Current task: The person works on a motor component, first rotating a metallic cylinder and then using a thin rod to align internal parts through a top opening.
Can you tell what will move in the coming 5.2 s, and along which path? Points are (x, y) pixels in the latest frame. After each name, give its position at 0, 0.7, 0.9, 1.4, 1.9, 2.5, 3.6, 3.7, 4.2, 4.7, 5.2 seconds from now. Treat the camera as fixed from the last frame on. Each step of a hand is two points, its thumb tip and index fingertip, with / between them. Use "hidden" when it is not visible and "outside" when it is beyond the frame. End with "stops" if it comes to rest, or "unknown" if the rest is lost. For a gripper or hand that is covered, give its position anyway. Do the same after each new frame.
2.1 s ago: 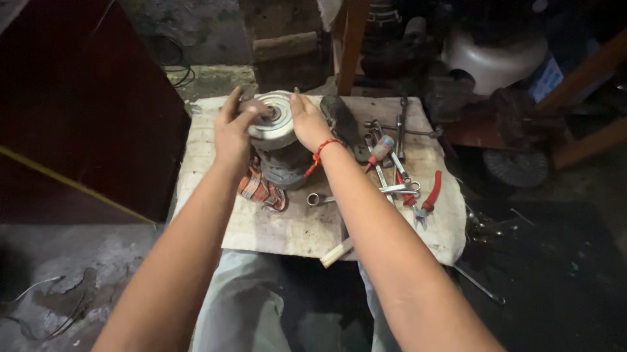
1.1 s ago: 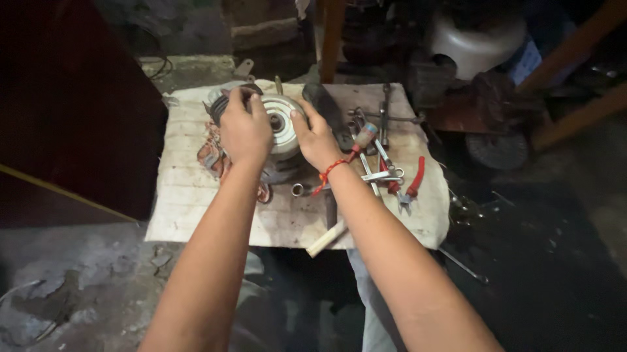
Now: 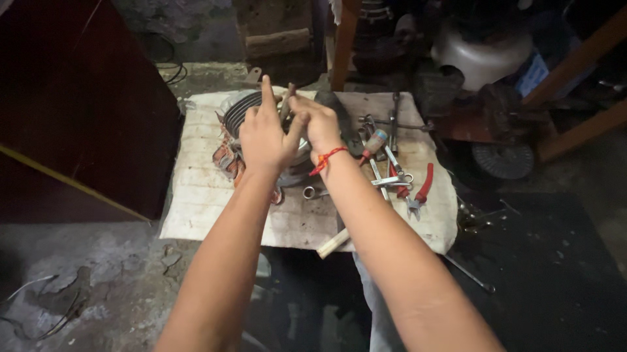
small brown piece of sandpaper: (287, 103) (310, 114) (304, 115) (313, 118) (315, 125) (315, 128) (307, 111) (310, 118) (309, 111) (310, 115) (318, 131)
left hand: (308, 115)/(262, 80) (317, 135)/(287, 94) (307, 134)/(282, 94) (298, 95)/(286, 102) (294, 100)/(280, 107) (299, 100)/(285, 105) (288, 97)/(282, 107) stops
right hand: (297, 99)/(291, 96) (313, 121)/(308, 111) (304, 120)/(301, 112) (311, 124)/(309, 117) (317, 127)/(312, 126) (322, 127)/(309, 124) (302, 117)/(303, 108) (307, 122)/(308, 113) (304, 118)/(307, 110) (303, 122)/(306, 114) (310, 137)/(314, 124)

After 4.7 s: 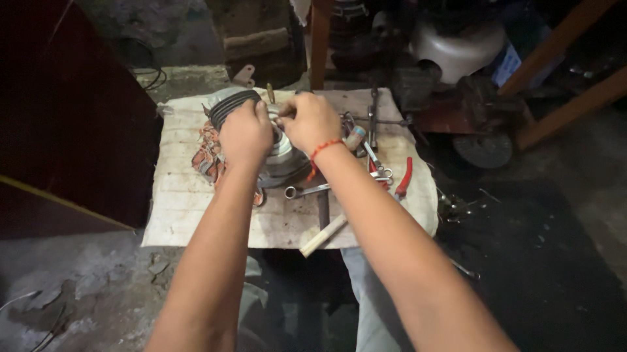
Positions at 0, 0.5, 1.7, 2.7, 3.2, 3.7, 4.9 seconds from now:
small brown piece of sandpaper: (284, 116) (293, 132) (288, 142) (288, 142) (289, 137) (273, 112) (281, 111)
left hand: (261, 101)/(256, 113) (261, 101)/(256, 113) (259, 102)/(256, 112) (266, 92)/(259, 105) (258, 88)/(262, 103) (255, 91)/(261, 106) (263, 112)/(265, 89)
right hand: (277, 124)/(281, 115) (285, 138)/(288, 124) (303, 134)/(285, 113) (304, 161)/(282, 117) (291, 139)/(293, 121) (265, 114)/(274, 99) (300, 79)/(268, 101)

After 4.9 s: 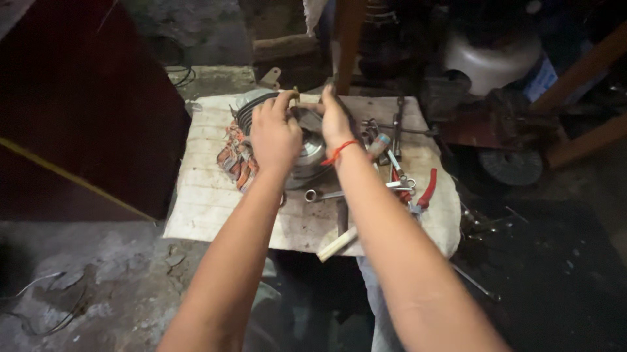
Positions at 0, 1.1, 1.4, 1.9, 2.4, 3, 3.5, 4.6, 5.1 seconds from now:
small finned engine with round metal flywheel: (303, 143) (305, 142) (300, 143) (287, 147) (288, 148) (279, 149) (282, 148) (288, 148) (287, 148)
small brown piece of sandpaper: (306, 115) (302, 115) (296, 118) (272, 136) (274, 133) (265, 139) (267, 147) (277, 137) (273, 129)
left hand: (289, 116)/(293, 93) (294, 114)/(278, 108) (290, 128)/(296, 107) (281, 193)/(276, 129) (259, 197)/(274, 138) (264, 204)/(267, 141) (273, 218)/(268, 154) (273, 156)/(279, 142) (281, 135)/(270, 131)
right hand: (327, 85)/(293, 105) (318, 97)/(311, 94) (310, 100)/(307, 107) (301, 106)/(299, 112) (307, 109)/(305, 108) (296, 109)/(296, 114) (305, 107)/(304, 112) (313, 109)/(312, 113) (312, 111)/(311, 115)

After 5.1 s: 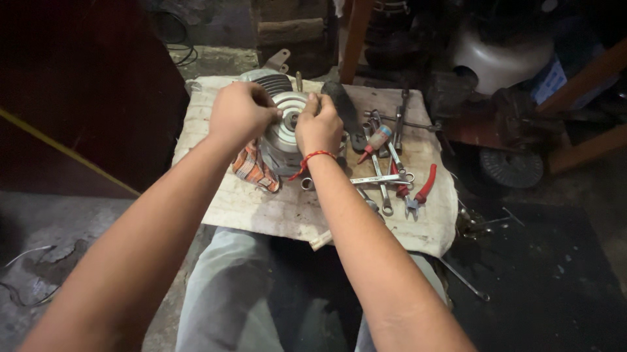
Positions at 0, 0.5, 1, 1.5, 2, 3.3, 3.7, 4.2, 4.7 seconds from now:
small brown piece of sandpaper: (271, 110) (268, 108) (272, 110) (274, 110) (273, 117) (277, 94) (283, 87) stops
left hand: (279, 117)/(268, 112) (280, 108)/(262, 110) (282, 118)/(272, 95) (281, 117)/(270, 104) (274, 118)/(264, 115) (282, 117)/(275, 98) (290, 98)/(277, 74) (289, 99)/(272, 88) (289, 101)/(276, 86)

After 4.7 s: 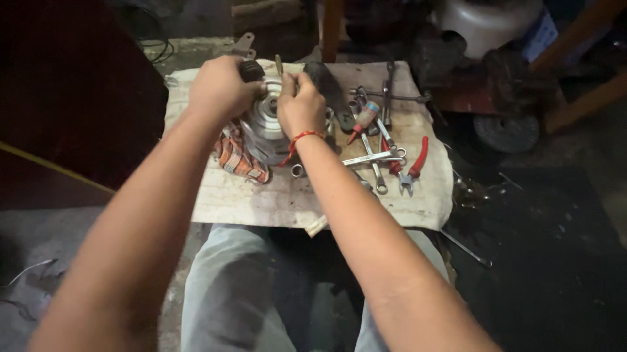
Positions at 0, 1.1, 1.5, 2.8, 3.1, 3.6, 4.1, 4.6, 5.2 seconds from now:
small finned engine with round metal flywheel: (267, 117) (283, 120) (284, 120) (280, 115) stops
small brown piece of sandpaper: (252, 72) (271, 72) (282, 74) (295, 125) (295, 122) (296, 116) (307, 105) (295, 120) (287, 85)
left hand: (264, 88)/(248, 75) (268, 76)/(258, 67) (279, 90)/(271, 63) (274, 73)/(262, 83) (270, 70)/(262, 83) (273, 70)/(264, 83) (274, 75)/(267, 83) (274, 72)/(269, 80) (275, 70)/(269, 72)
right hand: (288, 74)/(291, 80) (290, 93)/(289, 74) (284, 84)/(269, 53) (280, 160)/(301, 96) (285, 180)/(298, 108) (297, 130)/(291, 121) (312, 132)/(301, 128) (298, 122)/(299, 118) (275, 116)/(286, 76)

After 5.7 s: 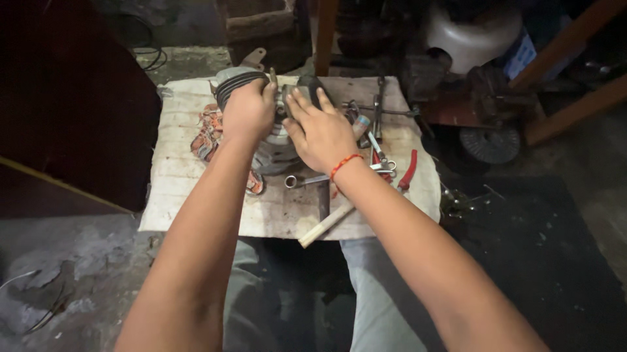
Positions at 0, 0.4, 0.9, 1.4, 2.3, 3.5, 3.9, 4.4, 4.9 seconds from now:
small brown piece of sandpaper: (291, 99) (293, 125) (296, 152) (297, 174) (288, 95) (286, 91) (299, 109) (290, 100) (293, 103)
right hand: (285, 123)/(287, 99) (310, 138)/(307, 133) (279, 203)/(278, 188) (302, 211)/(287, 188) (284, 92)/(294, 87) (284, 89)/(290, 86) (309, 114)/(300, 113) (300, 94)/(288, 92) (302, 102)/(291, 101)

